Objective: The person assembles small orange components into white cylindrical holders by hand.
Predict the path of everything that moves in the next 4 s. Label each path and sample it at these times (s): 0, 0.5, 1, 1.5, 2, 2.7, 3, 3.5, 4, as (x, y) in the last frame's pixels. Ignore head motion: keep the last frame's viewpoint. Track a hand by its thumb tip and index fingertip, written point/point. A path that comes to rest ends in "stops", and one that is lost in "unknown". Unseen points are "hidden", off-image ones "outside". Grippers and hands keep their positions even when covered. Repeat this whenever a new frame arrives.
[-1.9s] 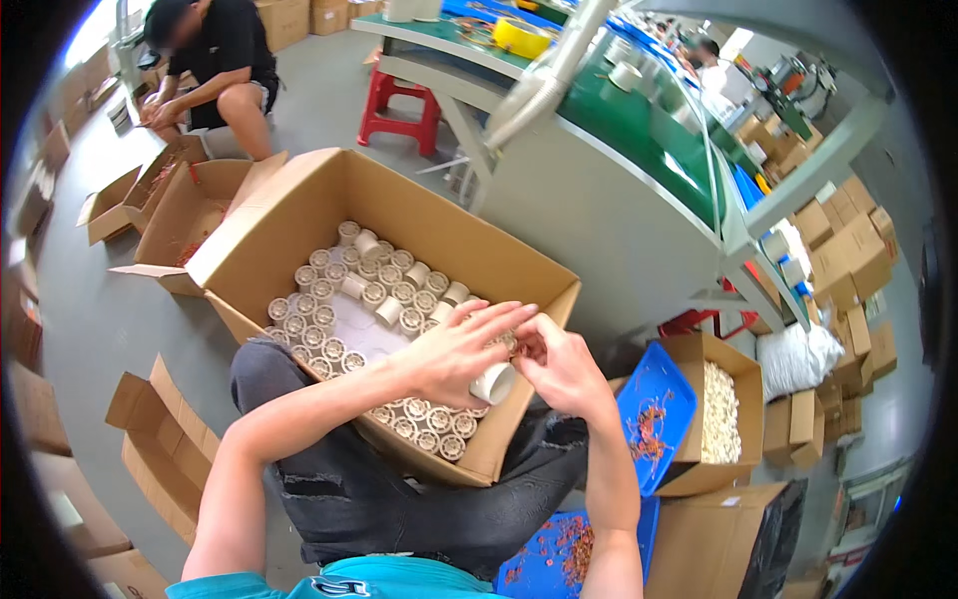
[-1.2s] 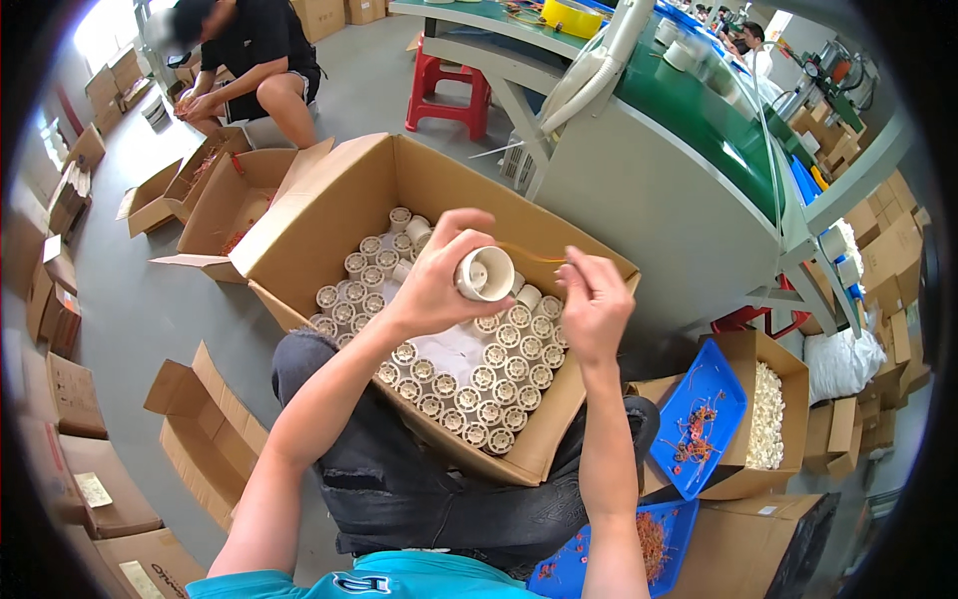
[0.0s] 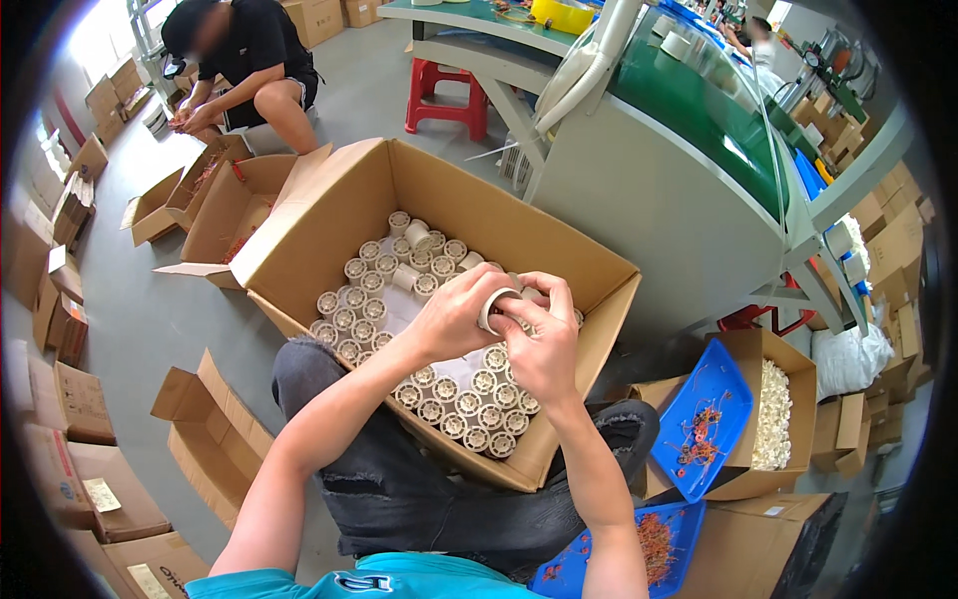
white cylindrical holder: (498, 310) (497, 321) (497, 321) (494, 325) (567, 227) (663, 66) (665, 62) (669, 53) (669, 53)
white cylindrical holder: hidden hidden hidden hidden hidden hidden hidden (454, 294) (533, 316)
left hand: (509, 329)/(510, 292) (509, 338)/(514, 301) (507, 341)/(512, 301) (499, 344)/(507, 302) (484, 297)/(490, 242) (453, 311)/(451, 305) (441, 301)/(440, 290) (449, 310)/(460, 279) (526, 312)/(528, 296)
right hand: (500, 318)/(501, 299) (496, 328)/(493, 310) (497, 322)/(495, 307) (491, 325)/(487, 313) (579, 229)/(589, 221) (660, 82)/(700, 66) (731, 294)/(759, 270) (675, 456)/(685, 454) (718, 449)/(722, 439)

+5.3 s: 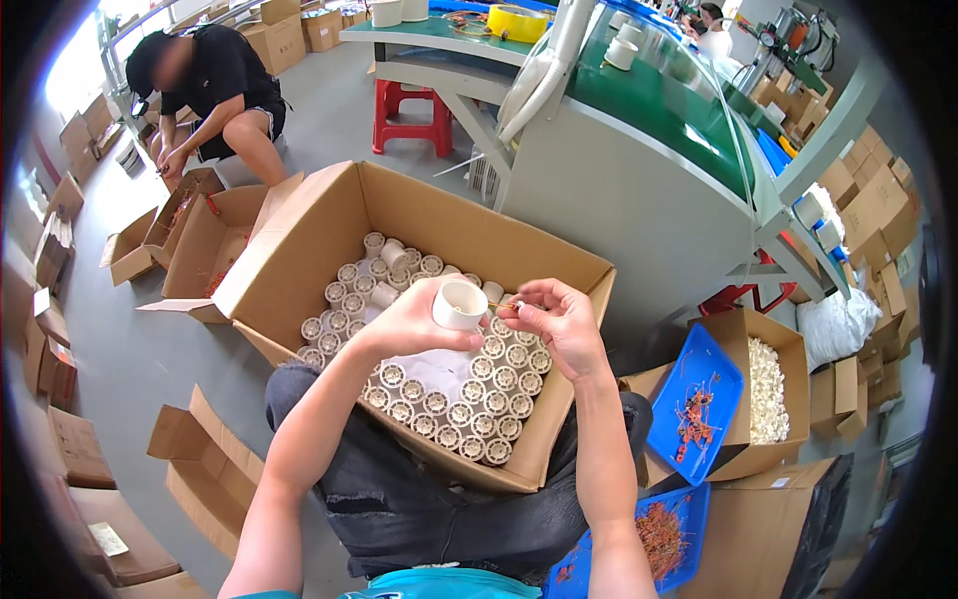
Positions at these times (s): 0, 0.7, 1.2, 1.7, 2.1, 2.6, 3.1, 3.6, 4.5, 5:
white cylindrical holder: (460, 305) (482, 332) (454, 284) (464, 295) (481, 320) (483, 332) (483, 329) (487, 316) (607, 57) hidden
small orange wired component: (512, 305) (523, 293) (501, 306) (491, 306) hidden hidden hidden hidden hidden hidden
left hand: (484, 343)/(482, 313) (481, 351)/(491, 313) (463, 303)/(456, 251) (471, 311)/(469, 264) (486, 338)/(488, 296) (493, 347)/(495, 307) (488, 345)/(490, 306) (494, 339)/(494, 286) (454, 349)/(471, 329) (446, 345)/(456, 315)
right hand: (521, 307)/(515, 282) (534, 296)/(529, 279) (522, 319)/(528, 304) (501, 321)/(506, 301) (484, 330)/(484, 311) (486, 338)/(482, 318) (481, 333)/(478, 319) (488, 322)/(486, 307) (607, 56)/(638, 45) (714, 297)/(729, 275)

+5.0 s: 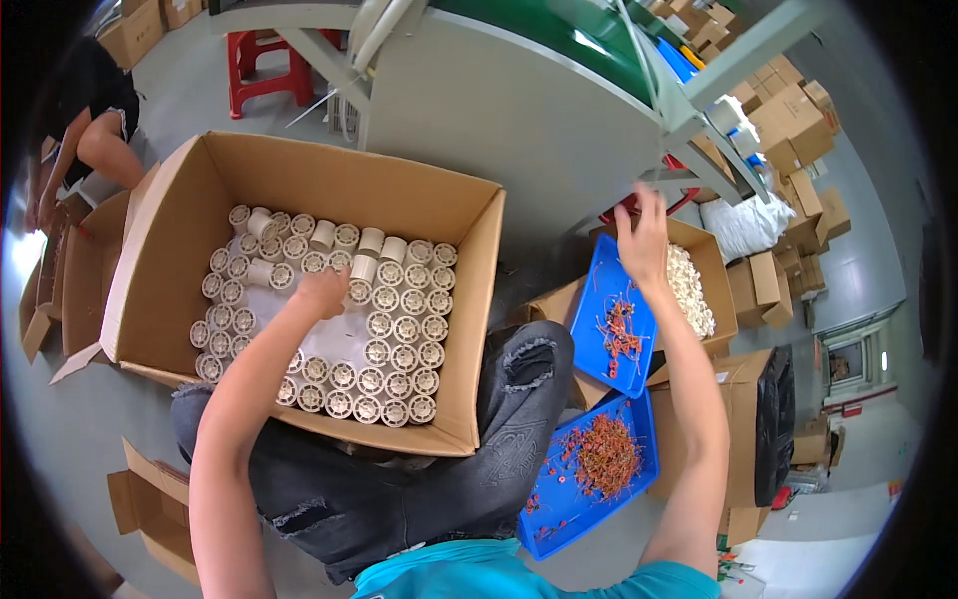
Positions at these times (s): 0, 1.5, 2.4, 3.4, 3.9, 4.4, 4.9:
white cylindrical holder: hidden (383, 308) (332, 304) (320, 282) (304, 272) (310, 279) (361, 305)
small orange wired component: hidden (609, 257) (378, 266) (403, 229) (345, 298) (347, 302) hidden
left hand: (335, 309)/(338, 274) (418, 343)/(405, 299) (345, 315)/(331, 273) (345, 289)/(321, 251) (328, 266)/(291, 235) (327, 273)/(300, 244) (363, 310)/(365, 270)
right hand: (620, 207)/(635, 182) (625, 279)/(625, 261) (383, 282)/(378, 252) (436, 242)/(436, 223) (382, 310)/(375, 291) (375, 314)/(367, 291) (359, 313)/(352, 296)

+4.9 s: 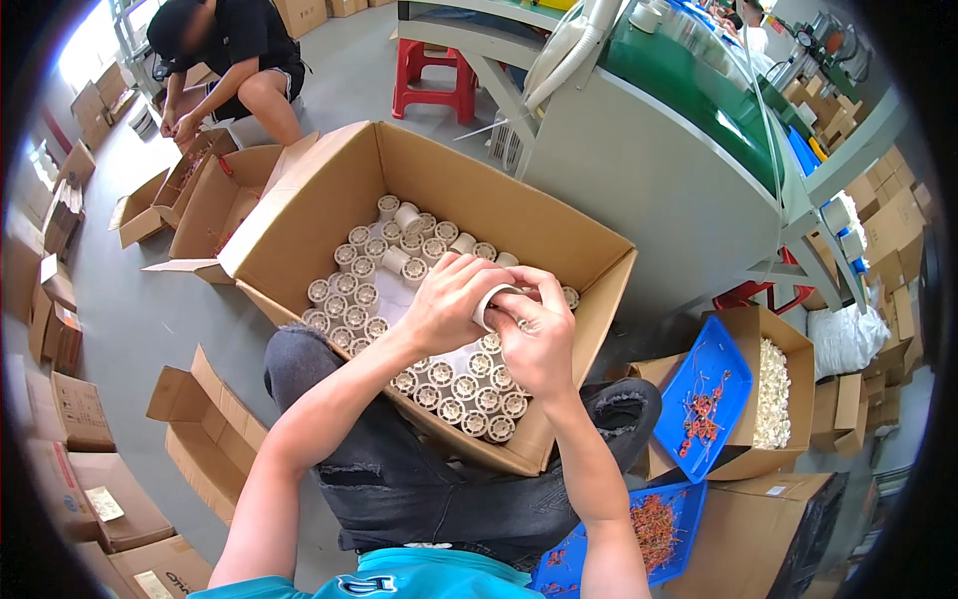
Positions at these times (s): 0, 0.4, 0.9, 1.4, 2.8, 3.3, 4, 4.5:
white cylindrical holder: (495, 307) (493, 307) (494, 310) (490, 308) (547, 278) (661, 31) (651, 29) (643, 28)
left hand: (493, 314)/(509, 278) (497, 324)/(508, 286) (490, 320)/(506, 282) (488, 319)/(502, 285) (530, 313)/(546, 238) (483, 327)/(500, 313) (476, 319)/(496, 285) (503, 328)/(519, 291)
right hand: (492, 313)/(491, 295) (495, 313)/(493, 295) (492, 309)/(491, 295) (488, 310)/(485, 295) (530, 285)/(547, 262) (654, 33)/(694, 33) (732, 256)/(762, 225) (719, 389)/(725, 387)

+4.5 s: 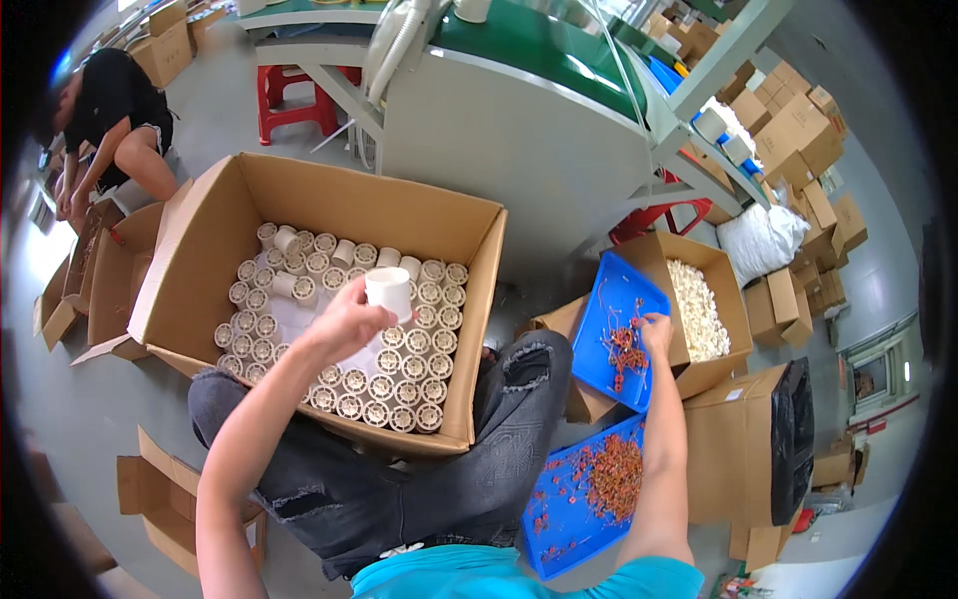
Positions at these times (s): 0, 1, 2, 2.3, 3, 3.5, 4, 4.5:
white cylindrical holder: (388, 294) (347, 297) (353, 302) (349, 304) (339, 284) (346, 300) stops
small orange wired component: hidden (475, 245) (391, 268) (399, 263) (365, 281) (360, 290) (357, 295) hidden
left hand: (392, 319)/(401, 280) (397, 317)/(381, 282) (367, 322)/(365, 286) (371, 321)/(365, 283) (376, 296)/(352, 260) (385, 327)/(371, 285) (381, 330)/(371, 286) (379, 310)/(369, 278)
right hand: (641, 323)/(647, 320) (498, 261)/(493, 242) (403, 263)/(389, 256) (417, 251)/(412, 241) (391, 289)/(377, 275) (395, 296)/(375, 282) (387, 303)/(366, 286) (364, 302)/(359, 287)

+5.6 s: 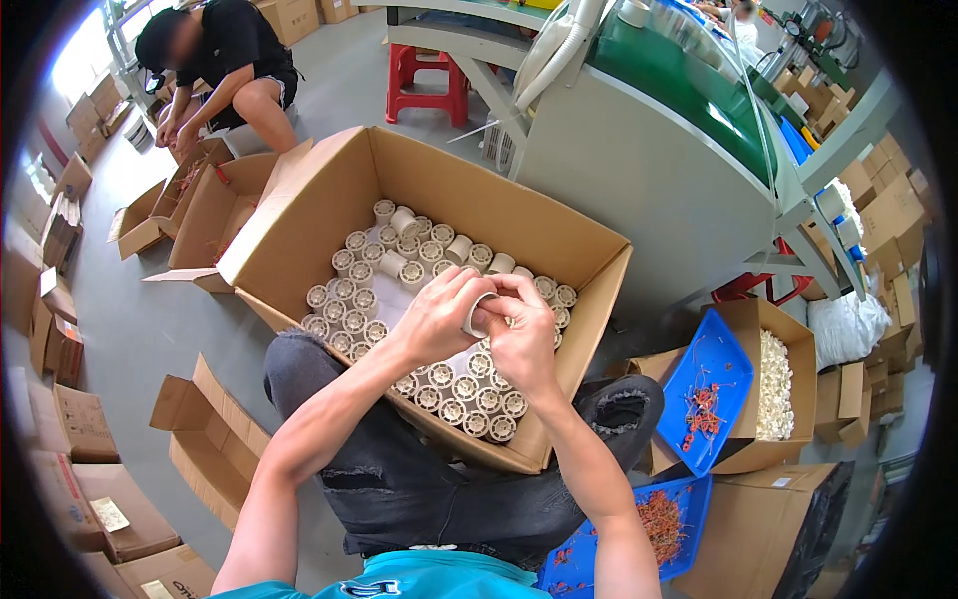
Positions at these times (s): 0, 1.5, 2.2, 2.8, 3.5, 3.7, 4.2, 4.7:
white cylindrical holder: (479, 314) hidden (638, 20) stops
white cylindrical holder: hidden hidden (503, 324) (471, 291) (457, 302) (451, 269) (464, 281) (461, 279)
small orange wired component: hidden hidden hidden (555, 279) (525, 262) (554, 240) (495, 266) (492, 266)
left hand: (479, 323)/(492, 290) (445, 382)/(455, 363) (508, 349)/(516, 314) (497, 314)/(512, 267) (479, 343)/(481, 311) (476, 290)/(463, 248) (491, 301)/(477, 256) (491, 303)/(476, 258)
right hand: (478, 312)/(474, 297) (716, 195)/(743, 165) (715, 378)/(719, 376) (571, 285)/(571, 269) (531, 268)/(531, 246) (573, 252)/(579, 232) (518, 288)/(517, 265) (523, 286)/(512, 265)

